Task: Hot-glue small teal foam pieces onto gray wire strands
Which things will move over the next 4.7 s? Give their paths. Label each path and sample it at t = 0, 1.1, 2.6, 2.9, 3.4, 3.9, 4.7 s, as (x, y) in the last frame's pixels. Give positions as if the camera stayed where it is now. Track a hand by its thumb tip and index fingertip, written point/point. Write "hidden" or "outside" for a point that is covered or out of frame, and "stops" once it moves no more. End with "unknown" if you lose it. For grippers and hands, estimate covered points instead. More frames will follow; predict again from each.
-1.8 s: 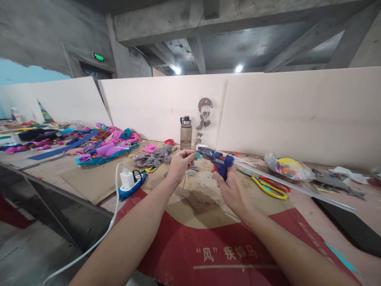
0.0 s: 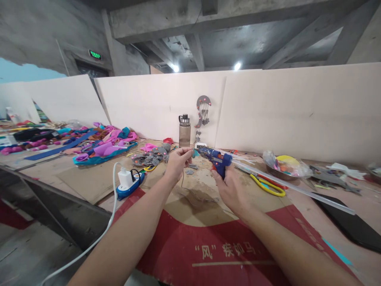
teal foam piece on gray strand: (195, 153) (195, 152) (212, 169) stops
left hand: (194, 151)/(194, 153) (194, 152)/(192, 151) (211, 167)/(212, 166) (211, 166)/(212, 167) (212, 166)/(212, 166) (212, 167)/(213, 166) (211, 164)/(210, 167)
right hand: (215, 168)/(213, 160) (220, 167)/(220, 164) (214, 167)/(215, 169) stops

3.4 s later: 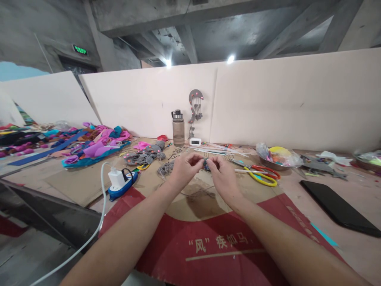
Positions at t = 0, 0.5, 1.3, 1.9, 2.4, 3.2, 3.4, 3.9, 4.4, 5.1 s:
teal foam piece on gray strand: (206, 164) (206, 164) (204, 163) (205, 164) (204, 164) (205, 165) (204, 165) (203, 164) (195, 158) (182, 155)
left hand: (205, 161)/(205, 160) (205, 162)/(206, 161) (204, 159)/(203, 162) (205, 160)/(205, 163) (206, 161)/(206, 164) (205, 160)/(205, 164) (206, 160)/(205, 166) (205, 161)/(204, 165) (196, 155)/(194, 157) (181, 154)/(181, 156)
right hand: (210, 160)/(208, 166) (209, 159)/(208, 167) (208, 161)/(207, 166) (207, 163)/(208, 168) (207, 162)/(209, 168) (207, 161)/(209, 166) (207, 162)/(209, 166) (206, 163)/(207, 163) (203, 167)/(201, 173) (192, 180)/(186, 179)

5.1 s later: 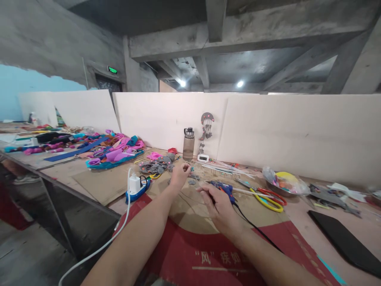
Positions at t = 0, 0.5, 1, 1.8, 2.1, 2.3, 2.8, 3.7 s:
right hand: (203, 193)/(197, 192) (192, 227)/(183, 223) (194, 222)/(186, 202) (191, 224)/(183, 222) (186, 231)/(189, 230) (186, 222)/(193, 224) (193, 206)/(189, 193) (196, 204)/(192, 189)

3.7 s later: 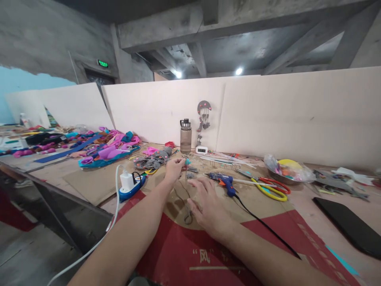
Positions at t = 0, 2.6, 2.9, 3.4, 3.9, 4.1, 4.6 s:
blue hot glue gun: (224, 180) (219, 162) (216, 163) (213, 165) stops
teal foam piece on gray strand: (187, 162) (194, 158) stops
left hand: (187, 159)/(186, 162) (194, 156)/(191, 158) stops
right hand: (192, 199)/(187, 183) (215, 171)/(215, 171) (214, 173)/(213, 172) (213, 174)/(211, 168) stops

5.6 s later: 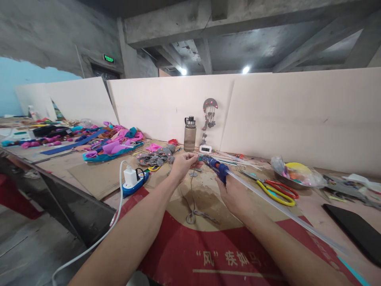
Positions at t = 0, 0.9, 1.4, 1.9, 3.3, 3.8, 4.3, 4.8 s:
blue hot glue gun: (219, 168) (219, 168) (230, 163) (237, 178) (257, 193) stops
teal foam piece on gray strand: (200, 158) (200, 158) (197, 155) (202, 160) (218, 167) stops
left hand: (201, 155)/(198, 158) (201, 155)/(198, 158) (196, 154)/(195, 155) (199, 158)/(200, 160) (217, 165)/(217, 168) stops
right hand: (218, 176)/(217, 170) (218, 177)/(216, 173) (224, 174)/(225, 173) (234, 180)/(239, 186) (219, 170)/(219, 173) (219, 170)/(219, 174) (219, 168)/(222, 176) (219, 168)/(224, 176)

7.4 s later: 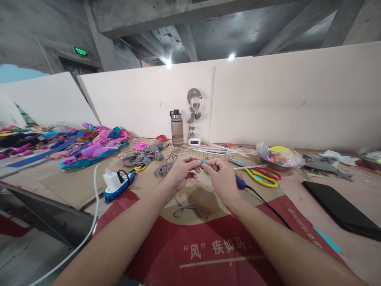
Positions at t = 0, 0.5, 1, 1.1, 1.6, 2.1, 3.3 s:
blue hot glue gun: (239, 181) (239, 181) (239, 181) (224, 173) (220, 153) (205, 154) (200, 156)
teal foam piece on gray strand: (204, 163) (190, 157) (176, 149) (175, 148) (179, 151) (183, 152) (185, 154)
left hand: (202, 162)/(200, 163) (190, 154)/(188, 155) (175, 146)/(173, 147) (174, 146)/(173, 146) (179, 148)/(177, 150) (183, 149)/(181, 152) (184, 151)/(182, 153)
right hand: (203, 164)/(206, 167) (201, 166)/(200, 171) (222, 158)/(225, 166) (226, 173)/(234, 177) (222, 165)/(222, 163) (206, 164)/(206, 161) (204, 166)/(204, 159)

